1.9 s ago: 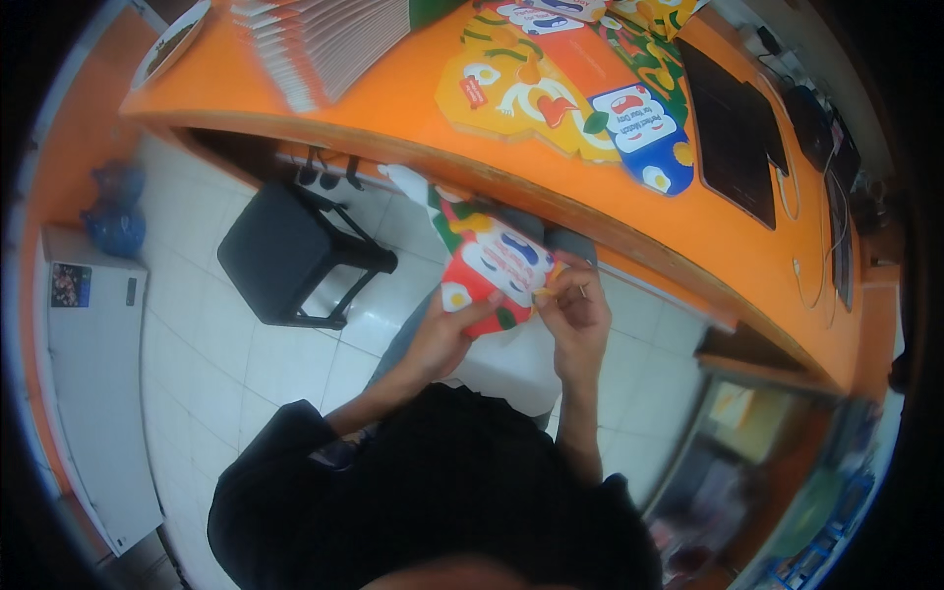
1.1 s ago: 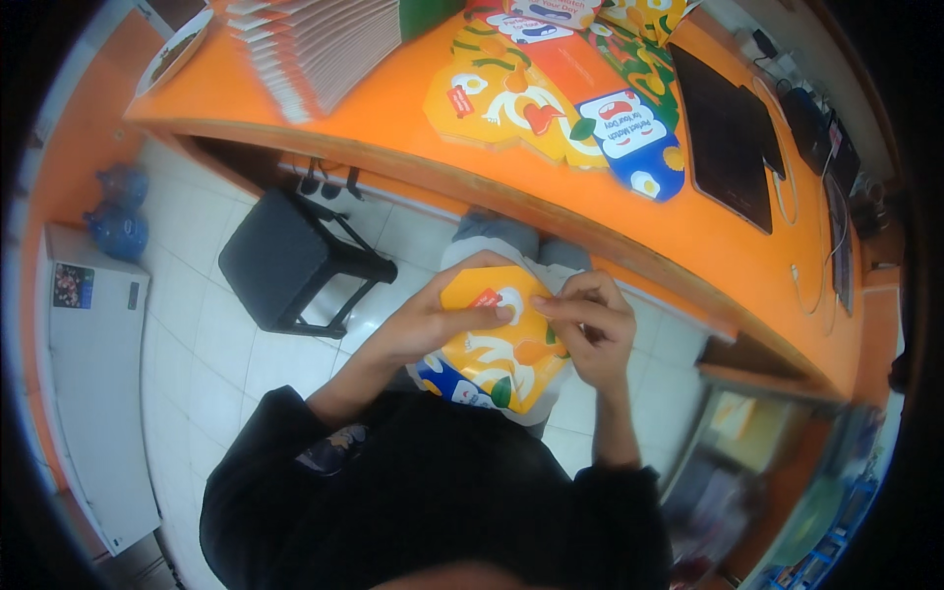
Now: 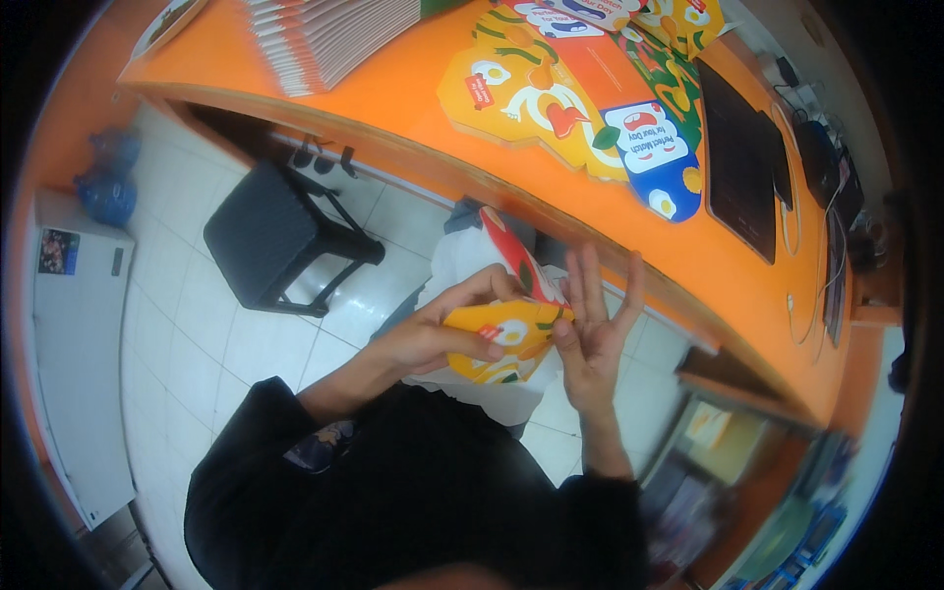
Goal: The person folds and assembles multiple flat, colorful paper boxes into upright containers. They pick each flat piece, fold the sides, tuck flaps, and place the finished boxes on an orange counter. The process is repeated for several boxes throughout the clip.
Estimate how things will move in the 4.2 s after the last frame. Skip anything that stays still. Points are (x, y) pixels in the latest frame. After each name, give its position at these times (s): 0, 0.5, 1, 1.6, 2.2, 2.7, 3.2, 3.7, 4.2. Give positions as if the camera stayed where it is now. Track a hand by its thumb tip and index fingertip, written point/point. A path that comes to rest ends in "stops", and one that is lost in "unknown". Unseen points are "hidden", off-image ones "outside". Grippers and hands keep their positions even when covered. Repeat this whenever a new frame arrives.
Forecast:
colorful paper takeout box: (504, 324) (516, 327) (490, 341) (509, 341) (512, 307) (510, 320) (514, 302) (513, 304) (488, 267)
left hand: (491, 349)/(528, 290) (480, 341)/(510, 285) (509, 354)/(512, 297) (523, 376)/(528, 335) (512, 348)/(539, 322) (514, 341)/(519, 293) (513, 329)/(508, 306) (526, 339)/(520, 311) (502, 330)/(501, 323)
right hand: (556, 325)/(617, 257) (517, 369)/(546, 285) (470, 392)/(494, 289) (522, 359)/(544, 286) (529, 337)/(548, 295) (532, 344)/(538, 333) (535, 335)/(545, 320) (536, 324)/(546, 316) (524, 325)/(532, 314)

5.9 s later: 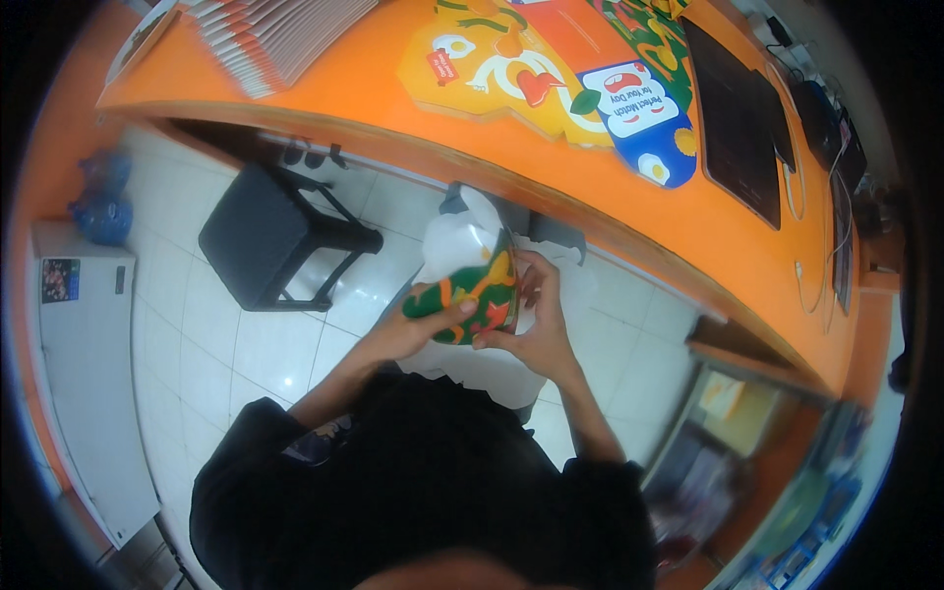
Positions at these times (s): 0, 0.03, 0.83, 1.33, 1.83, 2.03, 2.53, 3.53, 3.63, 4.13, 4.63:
colorful paper takeout box: (469, 288) (469, 291) (478, 303) (478, 318) (462, 311) (458, 320) (499, 292) (496, 316) (492, 325) (490, 320) (505, 319)
left hand: (473, 305)/(481, 295) (471, 307)/(479, 298) (476, 278)/(484, 262) (483, 257)/(498, 261) (463, 253)/(479, 262) (466, 258)/(480, 266) (515, 310)/(517, 280) (501, 345)/(525, 313) (497, 343)/(521, 309) (490, 315)/(488, 279) (421, 251)/(519, 273)
right hand: (477, 333)/(524, 253) (481, 326)/(526, 248) (532, 271)/(529, 252) (548, 277)/(528, 277) (522, 274)/(513, 235) (516, 276)/(528, 230) (530, 276)/(524, 250) (542, 311)/(537, 260) (534, 319)/(522, 273) (520, 295)/(516, 266) (554, 288)/(540, 269)

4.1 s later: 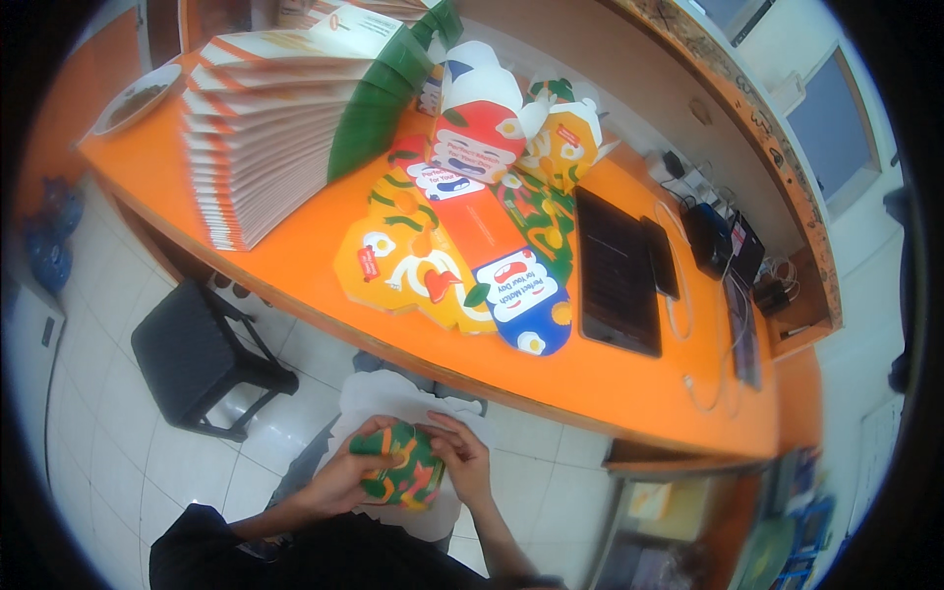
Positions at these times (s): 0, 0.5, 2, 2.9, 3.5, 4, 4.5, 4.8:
colorful paper takeout box: (401, 465) (415, 464) (436, 438) (480, 146) (464, 148) (471, 159) (464, 161) (533, 20)
left hand: (401, 461)/(398, 431) (342, 407)/(425, 426) (382, 511)/(381, 390) (455, 209)/(416, 113) (424, 207)/(394, 140) (366, 412)/(361, 405) (380, 443)/(369, 403) (384, 449)/(372, 406)
right hand: (427, 444)/(423, 419) (456, 438)/(443, 423) (438, 519)/(443, 470) unknown

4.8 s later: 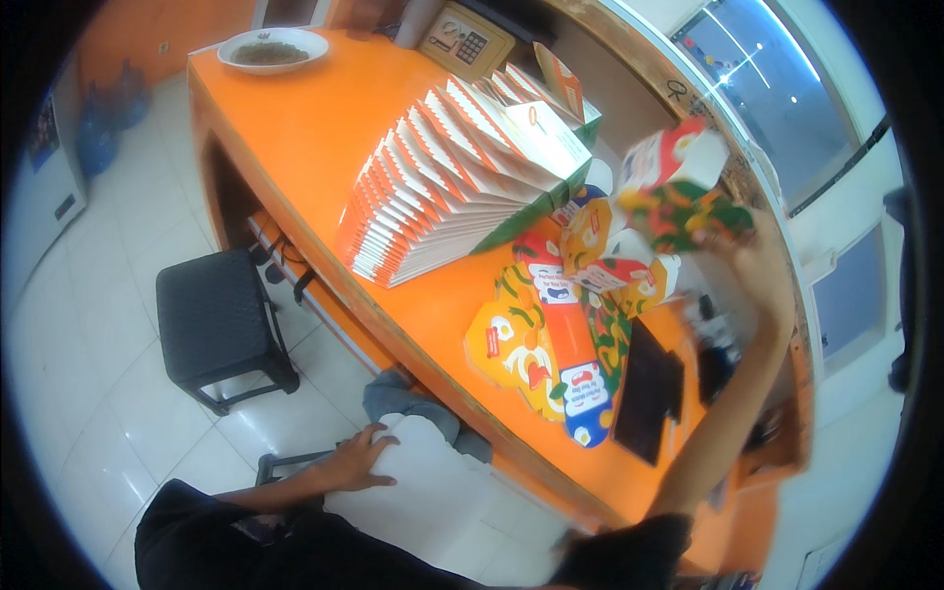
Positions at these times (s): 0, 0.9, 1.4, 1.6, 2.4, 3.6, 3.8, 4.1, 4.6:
colorful paper takeout box: (679, 199) (632, 147) (675, 159) (650, 135) (602, 166) (593, 322) (570, 344) (558, 324) (554, 304)
colorful paper takeout box: (583, 199) (583, 199) (583, 199) (583, 199) (583, 199) (595, 382) (538, 402) (521, 368) (525, 339)
colorful paper takeout box: (602, 248) (602, 248) (602, 248) (602, 248) (602, 248) (602, 248) (602, 248) (602, 248) (639, 217)
left hand: (393, 483)/(395, 443) (395, 482)/(395, 444) (429, 432)/(424, 418) (452, 426)/(447, 418) (415, 441)/(414, 435) (526, 410)/(532, 295) (534, 419)/(537, 313) (524, 394)/(511, 264) (516, 378)/(502, 229)
right hand: (690, 240)/(692, 215) (638, 156)/(644, 153) (692, 138)/(691, 140) (633, 129)/(648, 121) (562, 159)/(569, 169) (658, 326)/(659, 296) (512, 378)/(521, 332) (667, 300)/(631, 281) (656, 259)/(666, 241)

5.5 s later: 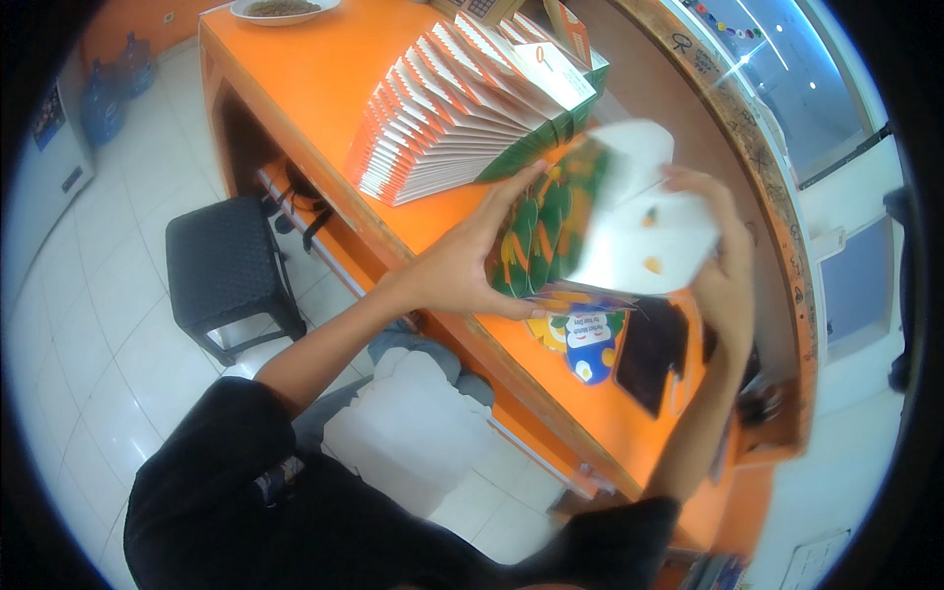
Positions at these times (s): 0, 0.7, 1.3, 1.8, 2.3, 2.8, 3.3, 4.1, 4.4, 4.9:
colorful paper takeout box: (546, 243) (545, 244) (511, 235) (541, 236) (540, 230) (569, 223) (573, 229) (589, 234) (590, 236) (596, 277)
colorful paper takeout box: (516, 258) (498, 243) (488, 238) (479, 234) (495, 239) (539, 233) (550, 243) (572, 241) (573, 251) (579, 297)
colorful paper takeout box: (627, 214) (591, 217) (554, 197) (572, 227) (578, 226) (590, 220) (604, 219) (614, 227) (613, 238) (626, 282)
colorful paper takeout box: (670, 208) (670, 208) (670, 208) (670, 208) (663, 208) (713, 229) (693, 226) (658, 221) (657, 229) (663, 259)
left hand: (536, 315)/(541, 168) (541, 312)/(524, 163) (517, 289)/(504, 207) (525, 295)/(514, 174) (535, 294)/(527, 166) (558, 290)/(553, 153) (560, 306)/(571, 168) (594, 300)/(600, 151) (595, 298)/(591, 167) (595, 324)/(608, 201)
right hand: (683, 231)/(674, 200) (545, 295)/(570, 259) (522, 298)/(543, 263) (610, 279)/(605, 275) (641, 208)/(651, 203) (778, 291)/(774, 243) (737, 210)/(743, 193) (636, 300)/(635, 261) (695, 245)/(658, 224) (660, 305)/(655, 247)

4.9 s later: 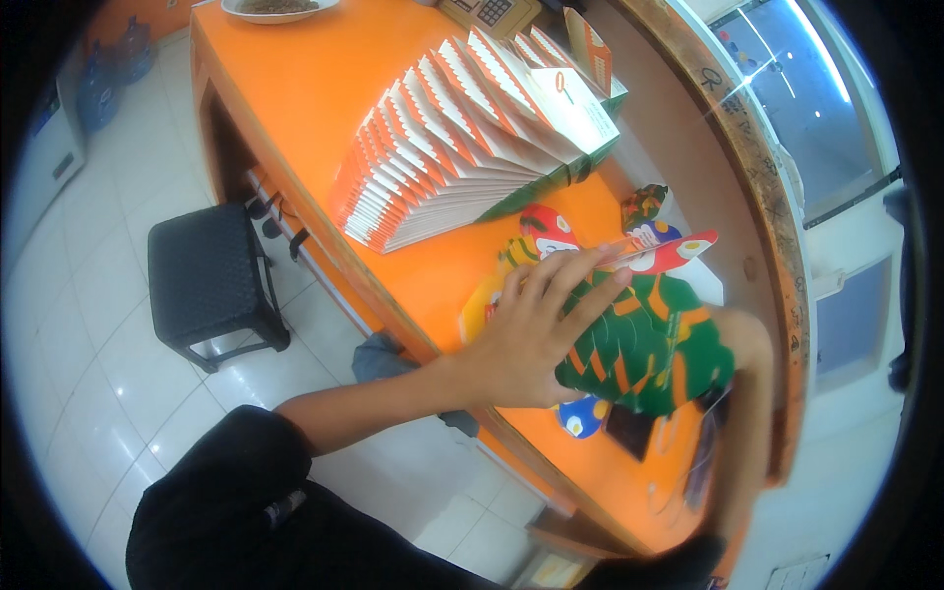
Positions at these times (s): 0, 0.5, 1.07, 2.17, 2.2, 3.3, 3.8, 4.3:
colorful paper takeout box: (597, 336) (583, 323) (585, 304) (580, 269) (583, 268) (633, 282) (608, 316) (607, 303)
colorful paper takeout box: (575, 347) (566, 330) (569, 310) (558, 278) (561, 275) (605, 310) (585, 339) (585, 325)
colorful paper takeout box: (627, 339) (613, 321) (609, 302) (606, 264) (608, 261) (654, 276) (627, 299) (621, 293)
colorful paper takeout box: (671, 327) (652, 311) (639, 297) (643, 257) (646, 254) (671, 268) (634, 277) (623, 271)
colorful paper takeout box: (646, 211) (646, 211) (646, 211) (804, 229) (802, 227) (695, 272) (656, 264) (650, 261)
left hand: (592, 387)/(624, 271) (587, 376)/(604, 235) (573, 364)/(599, 229) (568, 334)/(590, 193) (570, 333)/(594, 194) (627, 359)/(644, 213) (612, 305)/(652, 185) (599, 291)/(639, 164)
right hand: (660, 367)/(660, 300) (634, 372)/(616, 293) (597, 353)/(585, 307) (779, 308)/(781, 292) (770, 313)/(773, 295) (661, 330)/(677, 309) (666, 267)/(645, 245) (626, 326)/(643, 278)

